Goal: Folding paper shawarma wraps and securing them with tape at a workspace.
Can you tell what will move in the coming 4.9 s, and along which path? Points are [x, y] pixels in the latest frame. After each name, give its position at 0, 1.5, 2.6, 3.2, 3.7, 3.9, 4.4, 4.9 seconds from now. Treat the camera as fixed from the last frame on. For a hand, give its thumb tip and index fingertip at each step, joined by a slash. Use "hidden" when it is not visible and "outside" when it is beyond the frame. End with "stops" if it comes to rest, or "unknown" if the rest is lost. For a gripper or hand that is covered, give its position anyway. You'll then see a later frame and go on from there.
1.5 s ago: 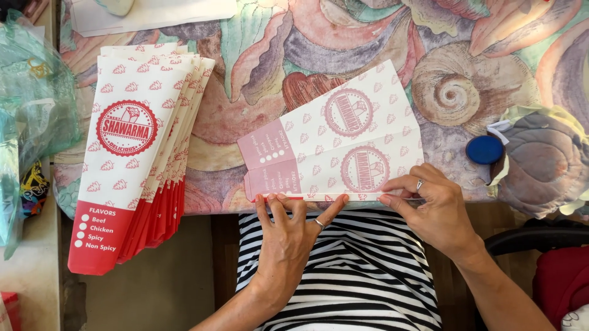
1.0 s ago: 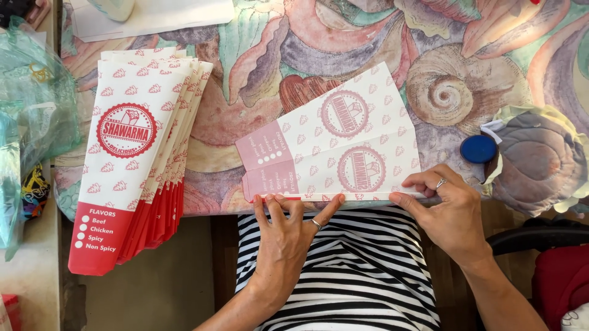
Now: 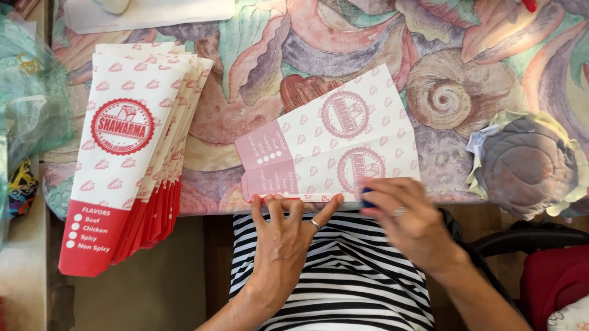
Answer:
red and white shawarma paper wrap: [335, 149] [330, 152] [329, 151] [329, 150] [331, 149] [331, 150] [342, 162] [342, 176]
blue bottle cap: [369, 197] [337, 200] [229, 204] [212, 187] [199, 174] stops
left hand: [289, 215]/[341, 196] [296, 215]/[301, 199] [262, 209]/[251, 201] [213, 183]/[217, 176] [309, 142]/[278, 128] [310, 143]/[282, 118] [304, 186]/[309, 176] [302, 205]/[306, 194]
right hand: [363, 211]/[363, 195] [330, 218]/[330, 185] [334, 205]/[333, 202] [332, 208]/[332, 201] [331, 210]/[332, 202] stops

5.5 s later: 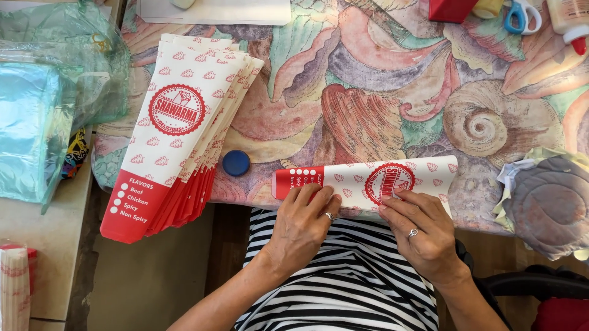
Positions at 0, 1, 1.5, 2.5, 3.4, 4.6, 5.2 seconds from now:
blue bottle cap: [236, 163] [236, 163] [236, 163] [236, 163] [247, 159] [418, 165] [436, 159]
left hand: [328, 202]/[335, 196] [307, 204]/[314, 195] [302, 207]/[310, 201] [320, 208]/[330, 203] [333, 233]/[365, 210] [317, 220]/[360, 209] [316, 218]/[363, 208]
right hand: [382, 212]/[381, 207] [406, 216]/[398, 210] [398, 214]/[398, 210] [412, 215]/[401, 214] [247, 170]/[236, 173] [418, 185]/[409, 165] [433, 176]/[430, 160]

